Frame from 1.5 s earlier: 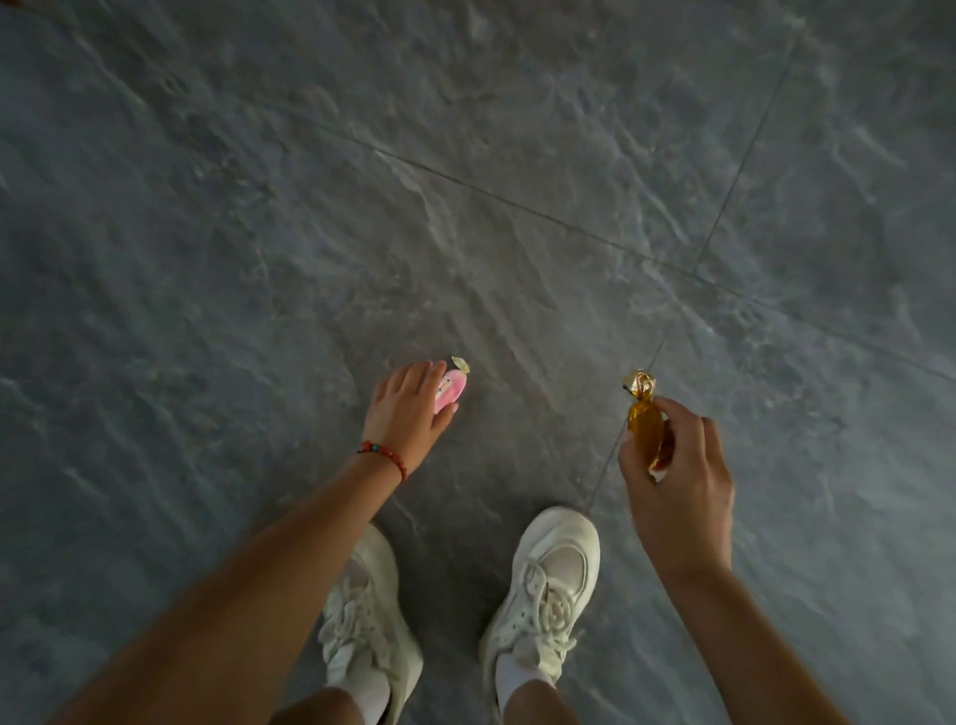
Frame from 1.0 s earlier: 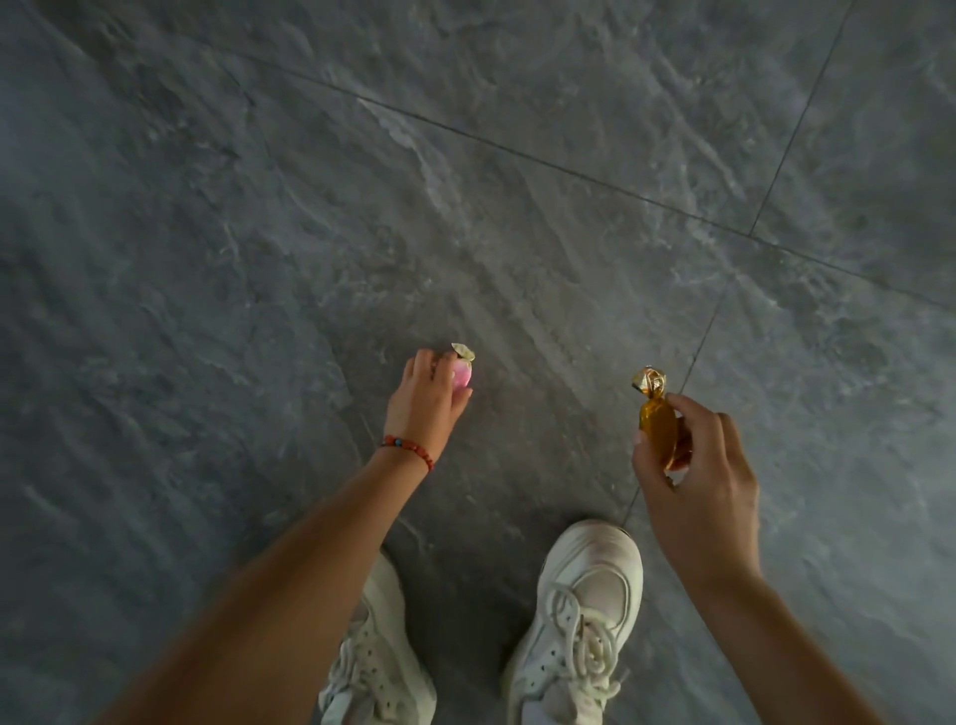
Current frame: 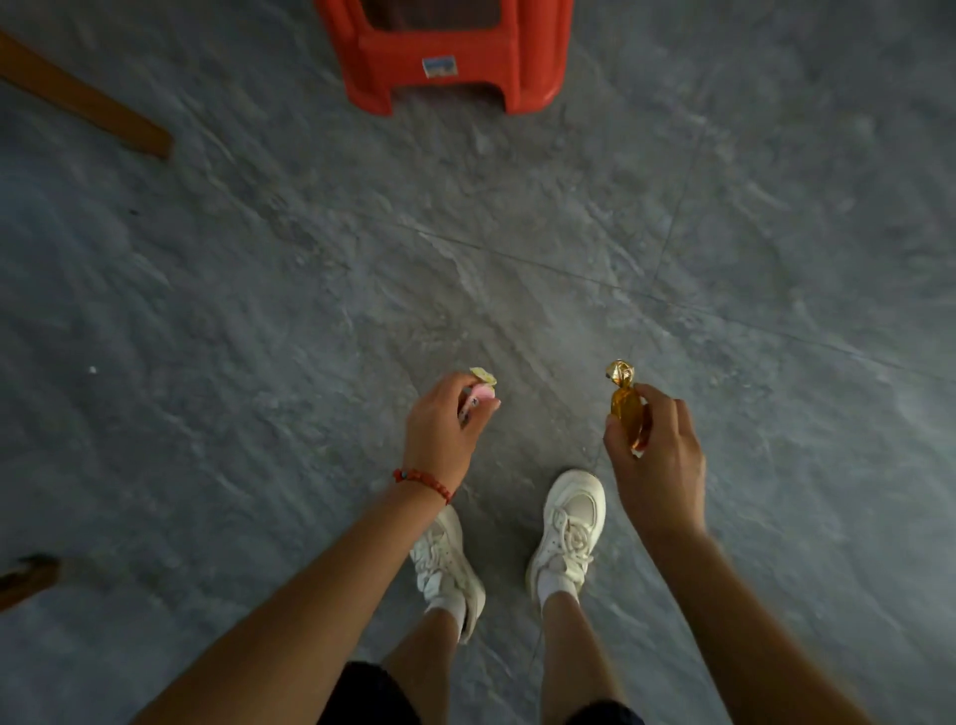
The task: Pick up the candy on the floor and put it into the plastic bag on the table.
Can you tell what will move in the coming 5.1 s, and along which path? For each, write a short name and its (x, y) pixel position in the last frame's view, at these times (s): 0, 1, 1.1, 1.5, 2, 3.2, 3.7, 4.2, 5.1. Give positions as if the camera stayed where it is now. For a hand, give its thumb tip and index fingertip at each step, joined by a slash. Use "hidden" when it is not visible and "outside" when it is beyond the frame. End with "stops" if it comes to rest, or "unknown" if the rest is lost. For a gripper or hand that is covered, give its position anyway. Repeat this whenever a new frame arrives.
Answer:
pink wrapped candy: (478, 395) hidden hidden hidden hidden hidden hidden outside outside
gold wrapped candy: (629, 408) hidden hidden hidden hidden hidden hidden hidden outside

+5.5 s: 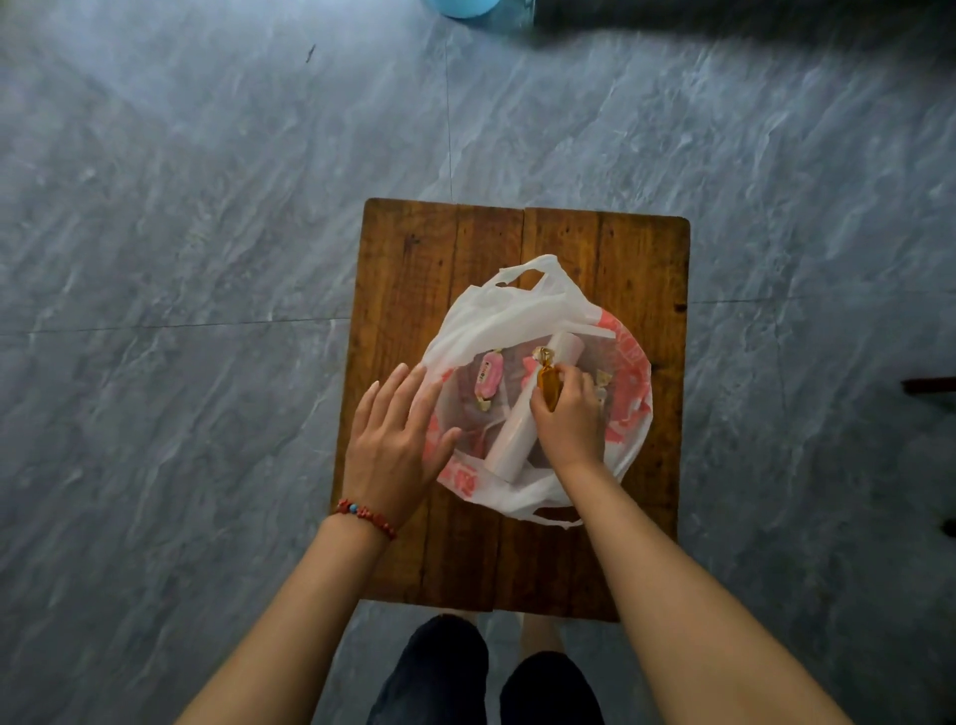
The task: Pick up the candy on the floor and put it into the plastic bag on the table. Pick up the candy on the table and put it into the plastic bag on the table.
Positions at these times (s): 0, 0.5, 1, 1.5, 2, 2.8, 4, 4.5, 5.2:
gold wrapped candy: (548, 383) (514, 361) (514, 361) (514, 361) hidden hidden hidden hidden hidden
left hand: (463, 416)/(434, 382) (433, 444)/(407, 407) (354, 589)/(323, 529) outside outside outside unknown
right hand: (536, 382)/(557, 363) (549, 426)/(580, 390) (587, 542)/(613, 465) outside/(454, 693) outside outside unknown

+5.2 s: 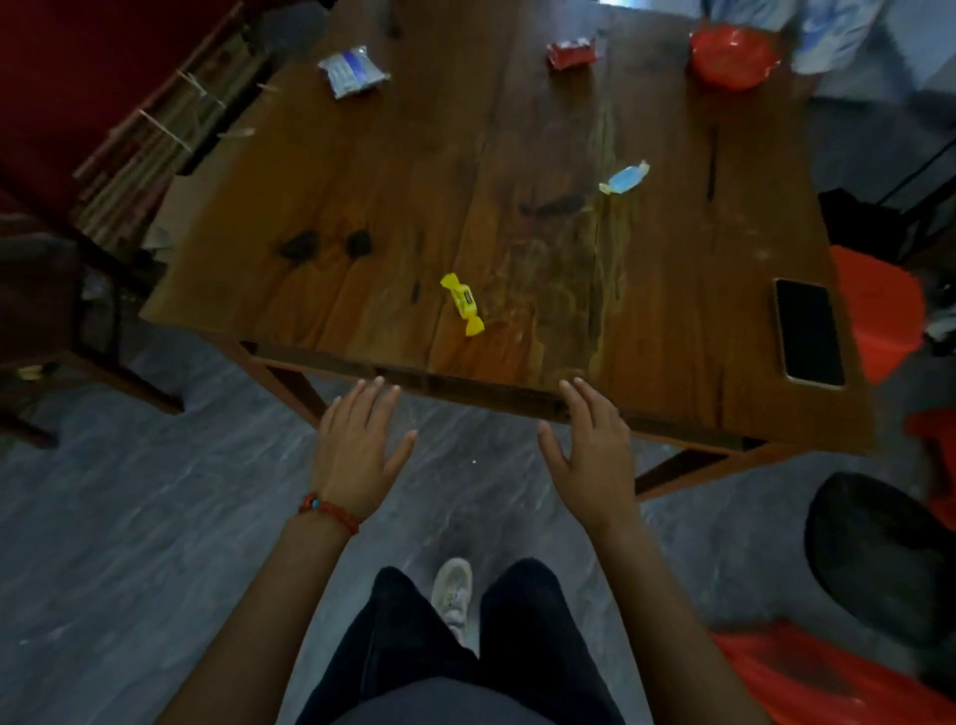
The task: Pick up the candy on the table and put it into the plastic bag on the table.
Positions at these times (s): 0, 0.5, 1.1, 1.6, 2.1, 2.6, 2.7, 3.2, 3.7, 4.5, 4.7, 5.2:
yellow wrapped candy: (463, 303) (463, 303) (459, 297) (490, 274) (611, 247) (677, 231) (682, 231) (684, 233) (677, 228) (496, 223) (391, 246) (72, 399)
light blue wrapped candy: (624, 178) (624, 178) (624, 178) (624, 178) (624, 178) (624, 178) (624, 178) (624, 177) (605, 194) (394, 237) (274, 292) outside
left hand: (416, 414)/(390, 400) (394, 347)/(366, 351) (360, 320)/(336, 327) (393, 284)/(375, 286) (518, 233)/(503, 220) (611, 194)/(604, 169) (618, 191)/(611, 165) (621, 186)/(619, 165) (600, 209)/(599, 186) (401, 238)/(383, 235) (282, 291)/(266, 289) (25, 567)/outside
right hand: (541, 418)/(561, 385) (477, 307)/(488, 283) (453, 309)/(463, 290) (480, 278)/(490, 262) (598, 249)/(613, 238) (664, 233)/(680, 220) (669, 234)/(685, 221) (672, 235)/(686, 222) (665, 231)/(679, 217) (488, 228)/(492, 209) (384, 250)/(386, 232) (76, 415)/(52, 394)

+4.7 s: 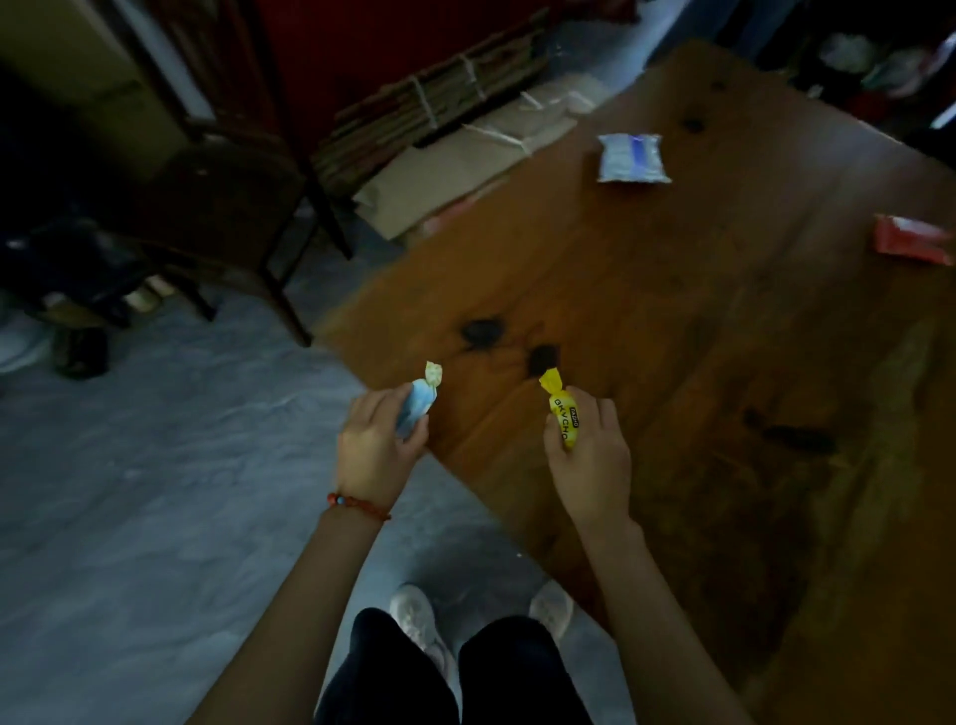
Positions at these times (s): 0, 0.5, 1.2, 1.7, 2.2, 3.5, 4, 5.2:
yellow wrapped candy: (563, 414) (218, 414) outside outside hidden hidden hidden hidden
light blue wrapped candy: (415, 405) (55, 547) outside outside hidden hidden hidden hidden
left hand: (423, 410)/(410, 390) (68, 561)/(21, 548) outside unknown
right hand: (553, 415)/(566, 391) (182, 435)/(174, 403) outside outside unknown

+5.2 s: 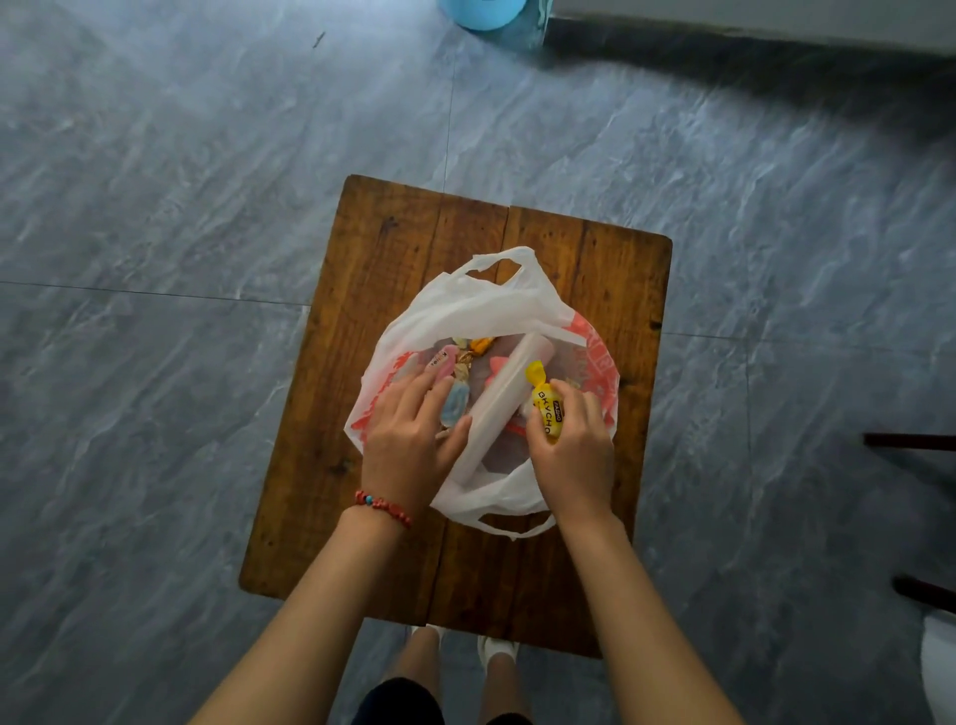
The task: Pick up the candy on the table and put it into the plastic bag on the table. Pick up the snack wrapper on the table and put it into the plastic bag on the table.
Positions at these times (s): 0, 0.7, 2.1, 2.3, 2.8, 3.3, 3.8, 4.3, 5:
yellow wrapped candy: (547, 405) (496, 385) (479, 576) (479, 576) hidden hidden hidden hidden hidden
left hand: (473, 412)/(449, 382) (420, 430)/(393, 395) unknown
right hand: (527, 406)/(547, 381) (483, 390)/(508, 369) outside unknown

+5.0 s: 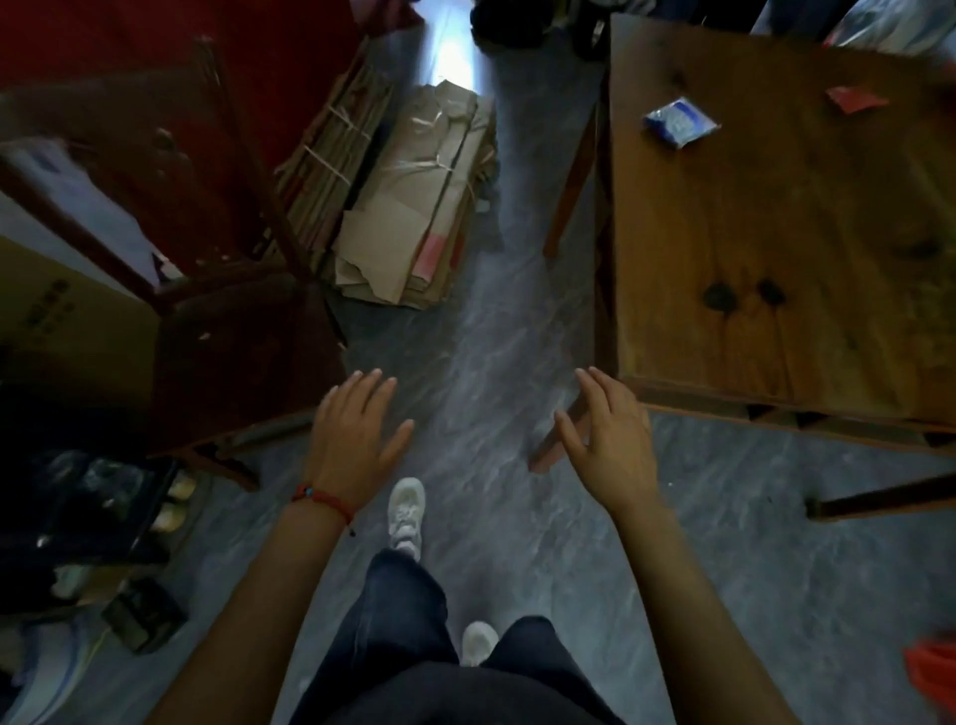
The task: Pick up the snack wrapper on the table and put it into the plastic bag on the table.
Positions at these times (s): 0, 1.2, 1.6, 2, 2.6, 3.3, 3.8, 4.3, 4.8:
blue and white snack wrapper: (680, 123) (680, 123) (680, 123) (680, 123) (674, 121) (736, 113) (770, 112) (794, 128) (794, 137)
left hand: (409, 419)/(387, 391) (521, 85)/(513, 84) (582, 41)/(579, 46) (613, 51)/(613, 56) (638, 41)/(630, 58) (703, 43)/(710, 50) (770, 57)/(791, 50) (844, 97)/(861, 85) (848, 113)/(870, 102)
right hand: (559, 410)/(579, 375) (607, 113)/(632, 98) (645, 101)/(674, 97) (664, 98)/(698, 101) (661, 111)/(692, 112) (723, 99)/(758, 106) (760, 98)/(793, 105) (785, 116)/(819, 120) (783, 126)/(819, 129)

